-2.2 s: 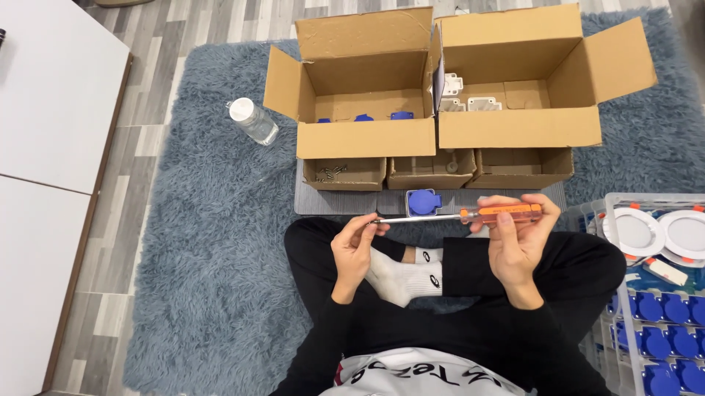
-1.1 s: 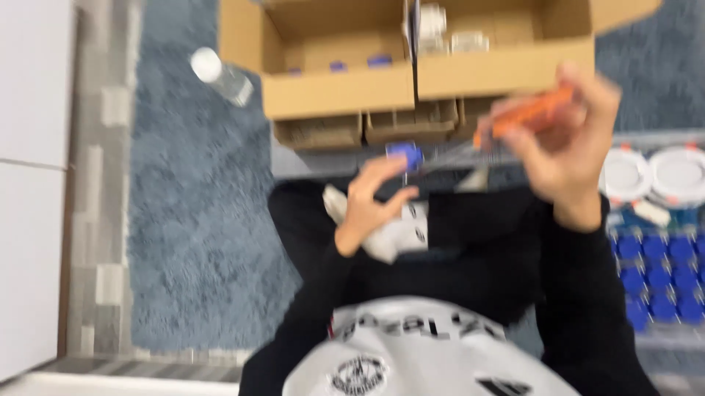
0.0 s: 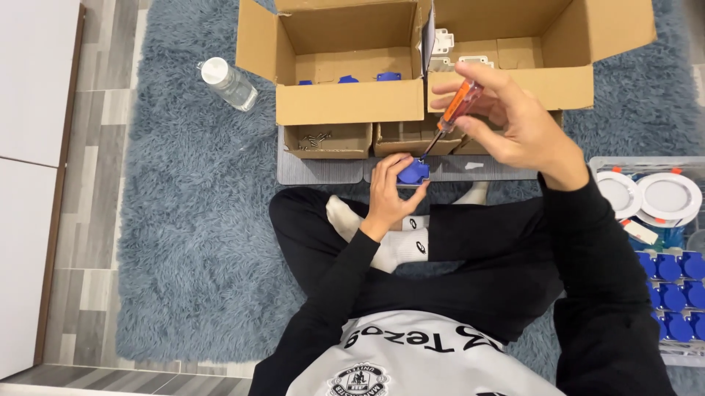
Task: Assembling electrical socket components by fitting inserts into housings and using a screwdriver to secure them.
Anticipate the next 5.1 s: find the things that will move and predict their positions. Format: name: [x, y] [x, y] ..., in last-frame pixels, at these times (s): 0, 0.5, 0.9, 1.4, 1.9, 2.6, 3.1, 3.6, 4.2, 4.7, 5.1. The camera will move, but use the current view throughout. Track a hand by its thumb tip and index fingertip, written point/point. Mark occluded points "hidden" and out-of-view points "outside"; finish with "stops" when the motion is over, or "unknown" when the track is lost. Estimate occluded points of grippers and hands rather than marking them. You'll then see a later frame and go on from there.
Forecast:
orange-handled screwdriver: [452, 114] [445, 111] [447, 107] [442, 117] [447, 113] [441, 117] [440, 123] [439, 115] [441, 122] stops
right hand: [461, 128]/[460, 68] [440, 122]/[449, 64] [435, 119]/[463, 59] [447, 129]/[446, 72] [425, 105]/[448, 57] [423, 110]/[429, 66] [456, 123]/[421, 76] [411, 119]/[422, 78] [433, 128]/[420, 80] [429, 130]/[413, 94] [433, 136]/[423, 90]

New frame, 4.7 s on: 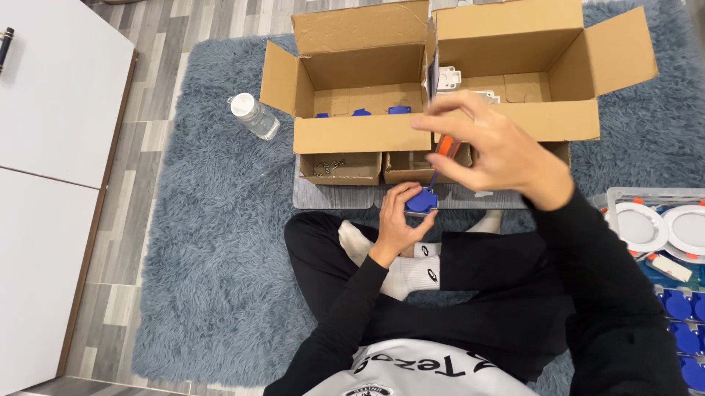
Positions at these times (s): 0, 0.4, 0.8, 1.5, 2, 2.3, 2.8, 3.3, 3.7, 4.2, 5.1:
orange-handled screwdriver: [443, 154] [443, 153] [444, 151] [443, 156] [436, 161] [441, 160] [445, 161] [502, 161] [414, 167] [408, 168] [502, 204]
blue-lidded socket in white housing: [421, 200] [421, 200] [419, 200] [420, 201] [412, 197] [412, 197] [410, 193] [415, 194] [418, 193] [415, 187] [433, 184]
left hand: [436, 209]/[421, 186] [435, 210]/[418, 187] [435, 210]/[421, 186] [435, 211]/[419, 187] [430, 210]/[415, 186] [433, 212]/[419, 188] [433, 212]/[417, 186] [437, 217]/[423, 193] [444, 218]/[429, 192] [438, 219]/[419, 196] [398, 214]/[401, 204]
right hand: [433, 155]/[417, 123] [438, 161]/[426, 120] [414, 157]/[426, 110] [419, 159]/[420, 120] [447, 176]/[420, 124] [425, 152]/[436, 123] [468, 177]/[434, 137] [506, 157]/[511, 142] [425, 174]/[444, 156] [411, 176]/[429, 161] [539, 205]/[555, 192]

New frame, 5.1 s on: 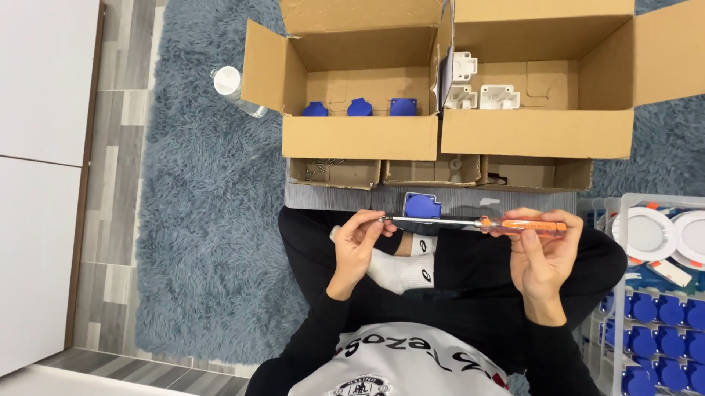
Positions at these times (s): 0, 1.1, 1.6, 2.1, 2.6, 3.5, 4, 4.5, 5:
orange-handled screwdriver: [490, 224] [504, 262] [516, 241] [469, 227] [457, 231] [448, 235] stops
blue-lidded socket in white housing: [421, 207] [421, 207] [421, 207] [410, 213] stops
small metal screw: [384, 218] [397, 250] [426, 228] [418, 226] stops
left hand: [382, 225]/[385, 215] [395, 259]/[395, 251] [432, 249]/[421, 215] [425, 231]/[416, 210] stops
right hand: [528, 231]/[547, 219] [533, 274]/[571, 257] [529, 252]/[586, 236] [477, 243]/[493, 203] [457, 242]/[472, 211] [444, 245]/[444, 210] [473, 260]/[436, 206] [429, 224]/[460, 212] [474, 259]/[443, 218]

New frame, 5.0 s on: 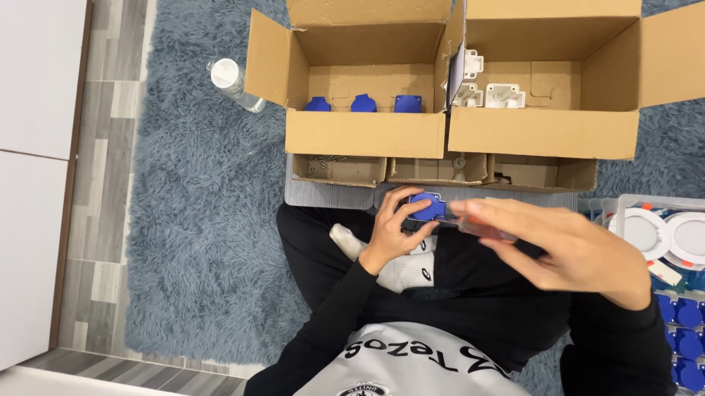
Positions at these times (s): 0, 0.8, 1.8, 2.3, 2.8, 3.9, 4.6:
orange-handled screwdriver: [474, 227] [470, 236] [464, 249] [469, 229] [542, 220] [418, 177] [508, 260]
blue-lidded socket in white housing: [426, 207] [427, 208] [427, 208] [428, 208] [433, 207] [441, 203] [441, 203]
left hand: [434, 223]/[429, 202] [436, 225]/[431, 201] [437, 226]/[431, 204] [437, 225]/[432, 204] [442, 224]/[437, 203] [411, 244]/[403, 224] [407, 250]/[407, 225]
right hand: [496, 250]/[467, 208] [504, 257]/[454, 213] [469, 256]/[449, 230] [473, 251]/[468, 217] [584, 240]/[581, 199] [425, 184]/[454, 177] [548, 273]/[575, 262]

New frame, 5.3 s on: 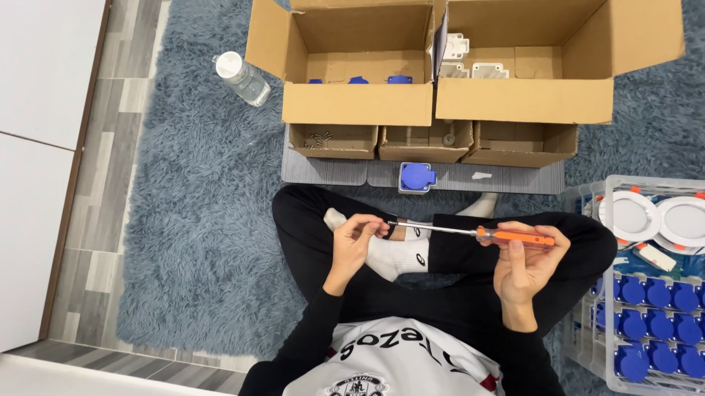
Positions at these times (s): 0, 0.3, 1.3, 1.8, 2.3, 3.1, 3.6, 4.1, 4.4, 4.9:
orange-handled screwdriver: [485, 234] [476, 235] [470, 243] [433, 234] [348, 197] [379, 174] [392, 170] [399, 175] [403, 171] [403, 178]
small metal screw: [384, 222] [383, 224] [382, 226] [386, 222] [391, 217] [403, 195] [408, 199] stops
left hand: [378, 221]/[383, 220] [373, 217]/[373, 218] [376, 221]/[374, 222] [427, 251]/[422, 218] [370, 211]/[318, 177] [395, 181]/[372, 162] [391, 169]/[399, 139] [395, 173]/[413, 144] [412, 181]/[414, 145] [402, 177]/[419, 148]
right hand: [517, 237]/[542, 229] [508, 240]/[532, 230] [493, 250]/[521, 248] [423, 239]/[435, 214] [414, 205]/[428, 180] [411, 204]/[423, 184] stops

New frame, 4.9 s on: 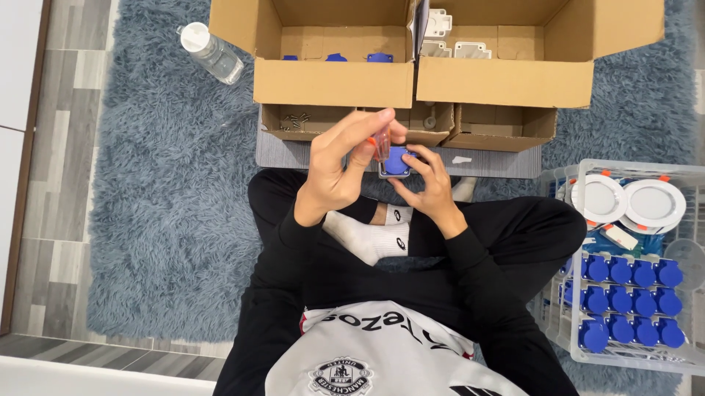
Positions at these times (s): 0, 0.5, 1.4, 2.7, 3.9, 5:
left hand: [380, 145]/[398, 113] [384, 149]/[399, 112] [391, 153]/[398, 112] [385, 148]/[398, 111] [391, 154]/[399, 118] [397, 159]/[396, 118]

